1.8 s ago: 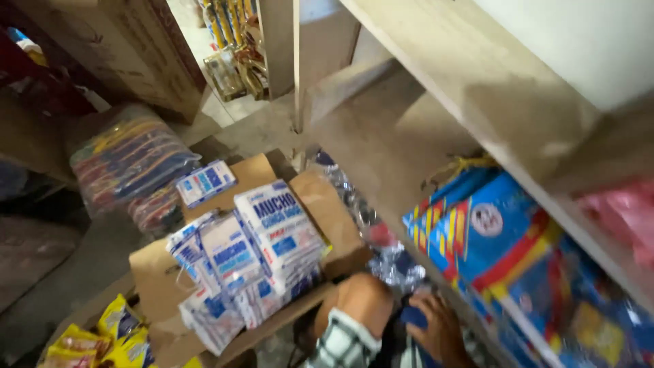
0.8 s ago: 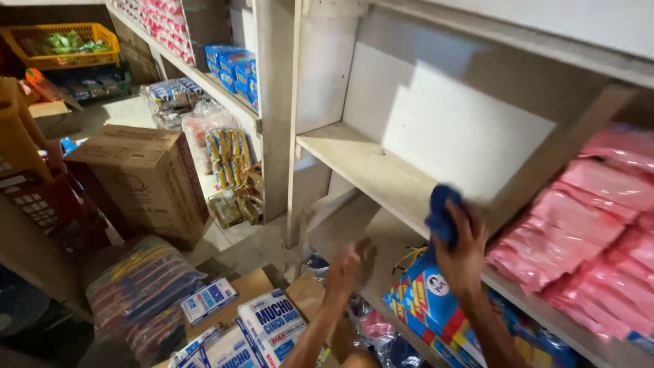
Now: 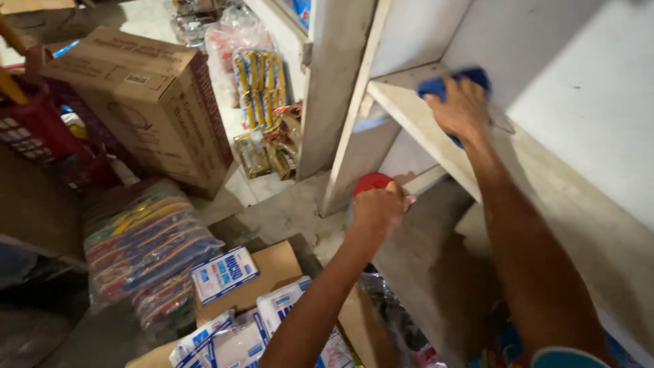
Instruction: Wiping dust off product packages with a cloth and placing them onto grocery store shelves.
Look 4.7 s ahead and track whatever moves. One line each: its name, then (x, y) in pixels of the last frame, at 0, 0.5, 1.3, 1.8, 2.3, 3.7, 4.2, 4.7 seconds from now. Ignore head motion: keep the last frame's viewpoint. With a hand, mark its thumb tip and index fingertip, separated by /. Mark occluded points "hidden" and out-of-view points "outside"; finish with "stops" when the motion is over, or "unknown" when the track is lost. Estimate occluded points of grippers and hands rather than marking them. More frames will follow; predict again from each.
dark blue cloth: (455, 90) (439, 94) (591, 208) (458, 227) (443, 190) outside hidden hidden
left hand: (414, 198)/(389, 198) (409, 194)/(389, 198) (402, 197)/(390, 193) (396, 187)/(383, 187) (401, 184)/(386, 185) (363, 239)/(356, 221) outside outside
right hand: (429, 100)/(444, 80) (433, 106)/(436, 87) (588, 234)/(601, 220) (453, 258)/(454, 233) (437, 202)/(447, 186) outside unknown

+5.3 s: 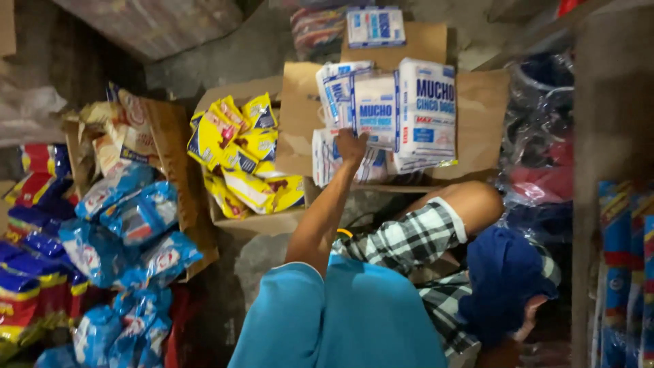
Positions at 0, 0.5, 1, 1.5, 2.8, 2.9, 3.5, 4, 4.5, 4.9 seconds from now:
dark blue cloth: (503, 281) (495, 268) (503, 284) (469, 265) (477, 238) (475, 234) (469, 219) (479, 214) (452, 216) (470, 221)
small white Mucho pack: (375, 110) (378, 90) (496, 197) (452, 234) (413, 194) (396, 168) (379, 121) stops
large white Mucho Cinco Dose pack: (427, 112) (427, 112) (427, 112) (427, 112) (427, 112) (427, 112) (427, 112) (498, 96) (478, 103) (507, 107)
left hand: (367, 131)/(353, 127) (394, 124)/(383, 99) (457, 194)/(461, 192) (424, 213)/(427, 210) (395, 166)/(398, 171) (378, 141)/(383, 146) (439, 131)/(422, 113) (449, 115)/(462, 96) (444, 117)/(450, 115) (479, 115)/(473, 106)
right hand: (520, 299)/(492, 271) (508, 294)/(469, 269) (549, 306)/(514, 262) (472, 276)/(473, 262) (470, 245)/(497, 222) (467, 247)/(491, 222) (456, 240)/(471, 213) (467, 228)/(476, 208) (444, 224)/(448, 210) (455, 240)/(470, 217)

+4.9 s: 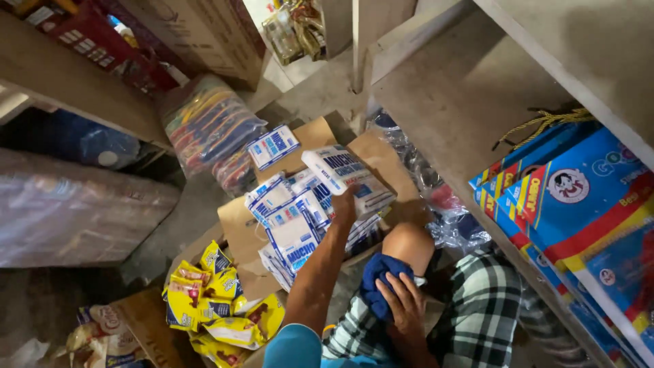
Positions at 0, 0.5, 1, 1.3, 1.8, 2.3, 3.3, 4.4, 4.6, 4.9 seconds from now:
dark blue cloth: (383, 284) (458, 268) (426, 283) (374, 306) (376, 226) (360, 302) (381, 256) (392, 298) (400, 305) (434, 293)
large white Mucho Cinco Dose pack: (348, 179) (328, 211) (373, 307) (377, 298) (389, 295) (393, 283) outside (359, 314) (354, 309) (379, 303)
left hand: (357, 182)/(350, 177) (339, 221)/(344, 208) (369, 314)/(371, 292) (335, 276)/(364, 287) (357, 290)/(361, 279) (337, 284)/(348, 280) (355, 303)/(341, 265) (306, 303)/(295, 262) (299, 298)/(287, 261) (254, 277)/(303, 246)
right hand: (384, 308)/(379, 281) (480, 314)/(472, 291) (424, 289)/(433, 257) (379, 326)/(367, 296) (366, 245)/(366, 221) (361, 327)/(353, 301) (365, 243)/(371, 224) (373, 293)/(375, 271) (381, 304)/(386, 273) (421, 298)/(423, 286)

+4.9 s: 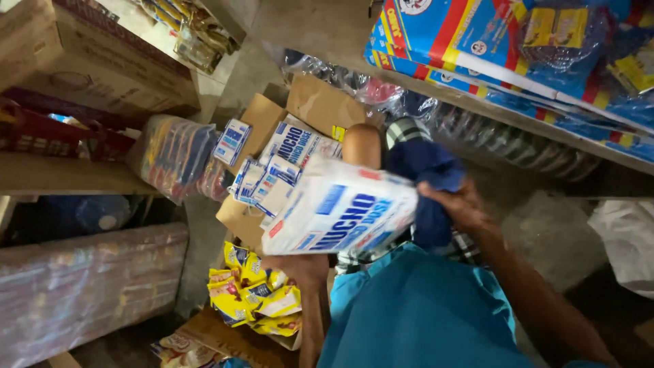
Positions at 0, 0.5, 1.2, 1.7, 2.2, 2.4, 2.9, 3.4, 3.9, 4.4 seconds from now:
dark blue cloth: (429, 186) (435, 197) (391, 190) (309, 255) (376, 198) (363, 220) (379, 186) (403, 212) (417, 212) (500, 188)
large white Mucho Cinco Dose pack: (342, 210) (369, 221) (360, 238) (372, 222) (359, 241) (364, 229) (362, 237) (351, 229) (354, 233) (408, 230)
left hand: (261, 252)/(290, 209) (290, 209)/(319, 192) (291, 226)/(323, 215) (280, 239)/(307, 221) (321, 226)/(313, 222) (315, 227)/(313, 222) (306, 229)/(313, 222) (303, 225)/(311, 220) (306, 231)/(319, 226) (346, 229)/(372, 231)
right hand: (418, 197)/(419, 186) (437, 203)/(441, 187) (394, 217)/(375, 191) (321, 269)/(299, 263) (376, 218)/(364, 191) (374, 242)/(353, 224) (376, 191)/(371, 170) (406, 223)/(395, 192) (403, 217)/(407, 204) (491, 196)/(501, 187)

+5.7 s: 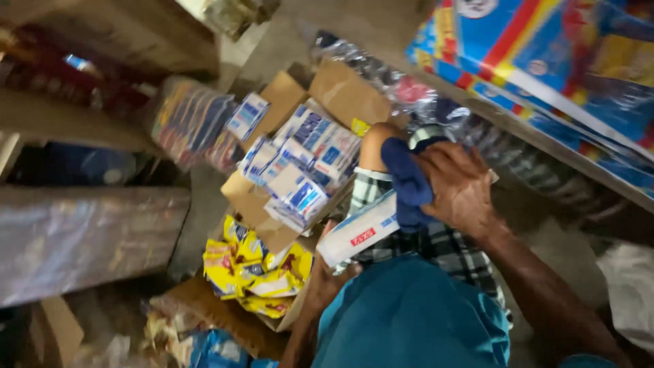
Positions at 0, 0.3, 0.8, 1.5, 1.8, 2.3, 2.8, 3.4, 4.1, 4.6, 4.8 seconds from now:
dark blue cloth: (409, 184) (380, 155) (346, 203) (337, 241) (367, 160) (423, 202) (452, 231) (374, 150) (379, 134) (457, 209) (461, 245)
large white Mucho Cinco Dose pack: (383, 223) (374, 209) (382, 198) (383, 198) (378, 207) (371, 190) (399, 192) (407, 197) (404, 190) (400, 190) (399, 191)
left hand: (360, 264)/(331, 224) (347, 233)/(333, 215) (321, 233)/(336, 219) (303, 226)/(328, 216) (315, 224)/(329, 211) (305, 174)/(324, 181) (401, 116)/(391, 128) (342, 235)/(367, 219) (365, 223)/(370, 211) (365, 213)/(363, 207) (359, 210)/(364, 205)
right hand: (416, 195)/(409, 161) (388, 176)/(370, 145) (349, 226)/(338, 196) (344, 254)/(324, 241) (363, 166)/(354, 140) (418, 200)/(430, 175) (454, 256)/(458, 225) (374, 186)/(362, 157) (379, 154)/(377, 126) (444, 220)/(452, 201) (449, 239)/(451, 233)

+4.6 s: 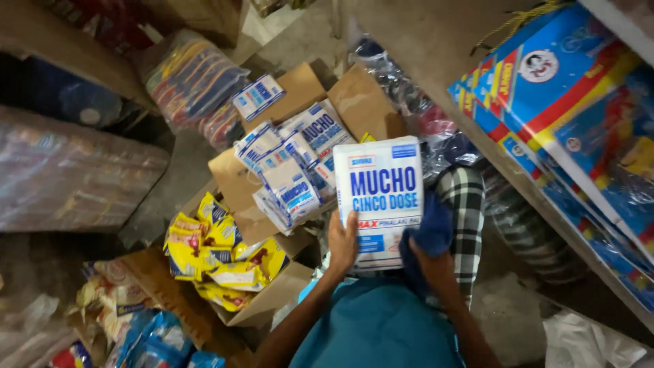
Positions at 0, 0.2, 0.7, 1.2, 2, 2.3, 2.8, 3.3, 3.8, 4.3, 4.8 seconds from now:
dark blue cloth: (429, 237) (422, 271) (416, 213) (402, 167) (365, 172) (363, 170) (390, 167) (390, 155) (383, 157) (394, 163) (493, 240)
large white Mucho Cinco Dose pack: (380, 202) (377, 203) (387, 133) (410, 79) (441, 31) (452, 28) (443, 33) stops
large white Mucho Cinco Dose pack: (322, 136) (322, 136) (322, 136) (322, 136) (322, 136) (322, 136) (322, 136) (322, 136) (311, 140) (311, 135) (288, 237)
left hand: (353, 213)/(350, 207) (345, 208)/(348, 205) (356, 128)/(354, 121) (359, 75)/(356, 64) (405, 36)/(367, 20) (414, 32)/(377, 15) (377, 64)/(351, 45) (324, 189)/(317, 186) (336, 172)/(322, 191) (321, 151)/(321, 158) (318, 263)/(321, 245)
right hand: (415, 243)/(426, 229) (415, 262)/(416, 257) (404, 204)/(404, 201) (391, 157)/(395, 150) (358, 165)/(363, 162) (358, 165)/(366, 162) (389, 161)/(380, 170) (391, 150)/(388, 150) (384, 153)/(387, 146) (402, 158)/(389, 165) (466, 232)/(455, 227)

